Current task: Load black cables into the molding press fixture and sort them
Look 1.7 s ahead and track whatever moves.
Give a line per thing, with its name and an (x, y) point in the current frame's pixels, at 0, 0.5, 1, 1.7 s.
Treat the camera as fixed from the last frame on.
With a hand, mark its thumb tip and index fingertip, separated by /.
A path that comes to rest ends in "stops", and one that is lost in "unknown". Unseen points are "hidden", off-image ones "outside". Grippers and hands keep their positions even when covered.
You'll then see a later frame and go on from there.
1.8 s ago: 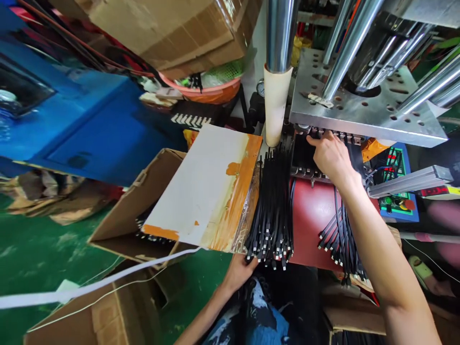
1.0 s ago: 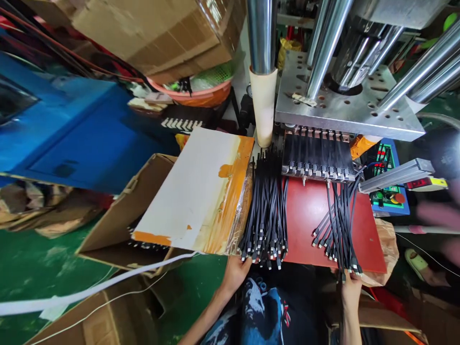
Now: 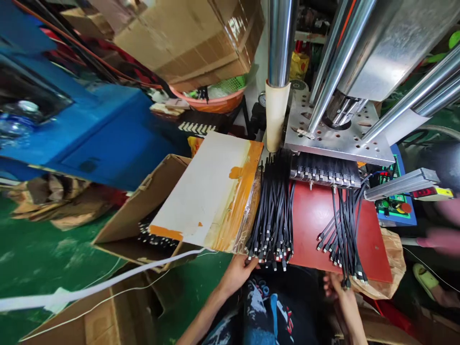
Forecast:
left hand: (260, 258)/(260, 269) (255, 238)/(261, 233) (256, 218)/(259, 213) (259, 215)/(256, 206)
right hand: (329, 278)/(327, 280) (289, 229)/(290, 233) (292, 236)/(287, 232) (295, 238)/(289, 236)

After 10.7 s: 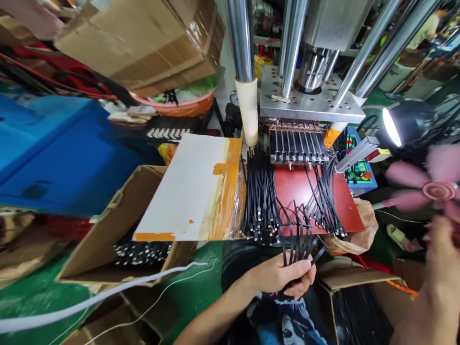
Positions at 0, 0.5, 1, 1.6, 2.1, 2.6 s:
bunch of black cables: (298, 241) (297, 250) (283, 227) (287, 224) (278, 235) (257, 236)
left hand: (314, 266)/(307, 284) (307, 273)/(313, 303) (302, 262)/(310, 242) (291, 244)/(310, 267) (277, 262)/(311, 269) (251, 271)/(290, 270)

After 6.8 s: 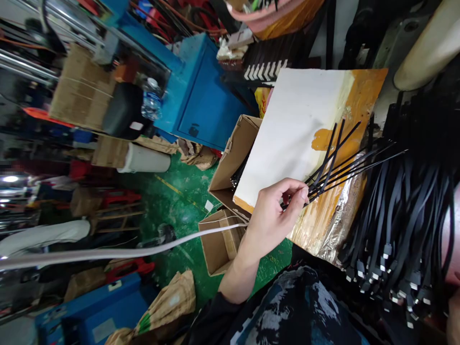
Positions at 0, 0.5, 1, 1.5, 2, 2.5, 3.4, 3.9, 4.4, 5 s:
bunch of black cables: (334, 171) (336, 168) (334, 180) (302, 154) (308, 173) (312, 178) stops
left hand: (309, 190)/(309, 197) (308, 190)/(310, 193) (319, 206)/(319, 187) (295, 170)/(296, 161) (313, 200)/(314, 179) outside unknown

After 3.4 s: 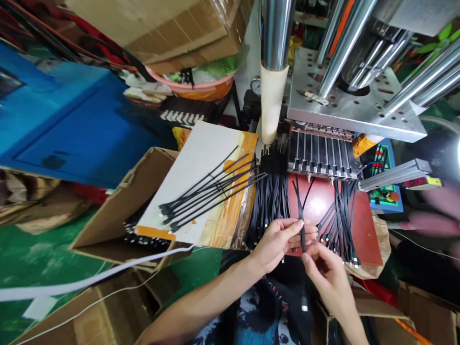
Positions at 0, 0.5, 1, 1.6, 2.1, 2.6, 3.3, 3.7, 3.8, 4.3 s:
pair of black USB cables: (302, 235) (318, 231) (311, 238) (303, 212) (303, 148) (301, 147) (304, 157) (300, 152) stops
left hand: (309, 223)/(313, 228) (313, 242)/(313, 222) (319, 220)/(320, 226) (312, 190)/(309, 195) (295, 136)/(296, 126) (297, 181)/(304, 164) (306, 154)/(305, 137) (301, 136)/(300, 138) (292, 155)/(288, 155) (286, 200)/(274, 207)
right hand: (309, 256)/(312, 270) (307, 231)/(303, 240) (315, 240)/(308, 235) (289, 235)/(300, 249) (306, 143)/(309, 152) (298, 133)/(306, 142) (312, 144)/(304, 133) (316, 136)/(307, 128) (328, 161)/(325, 152) (356, 217)/(354, 223)

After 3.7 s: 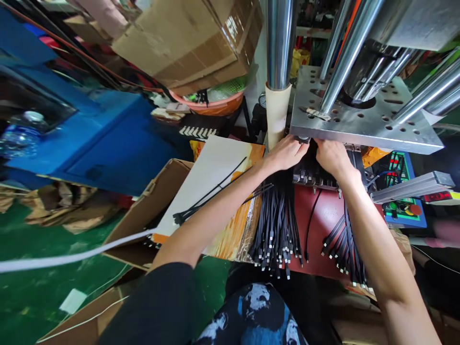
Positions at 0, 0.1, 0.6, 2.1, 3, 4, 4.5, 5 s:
pair of black USB cables: hidden hidden (356, 233) (318, 255) (316, 209) (321, 163) (324, 166) (326, 161)
left hand: (306, 148)/(305, 150) (296, 168)/(293, 167) (290, 214)/(278, 221) (338, 239)/(328, 252) (319, 167)/(316, 168) (318, 194)/(323, 179) (323, 163)/(323, 149) (316, 168)/(317, 160)
right hand: (321, 148)/(312, 140) (334, 174)/(330, 164) (366, 234)/(366, 240) (320, 260)/(313, 267) (312, 244)/(323, 259) (324, 153)/(326, 154) (330, 152)/(322, 144) unknown

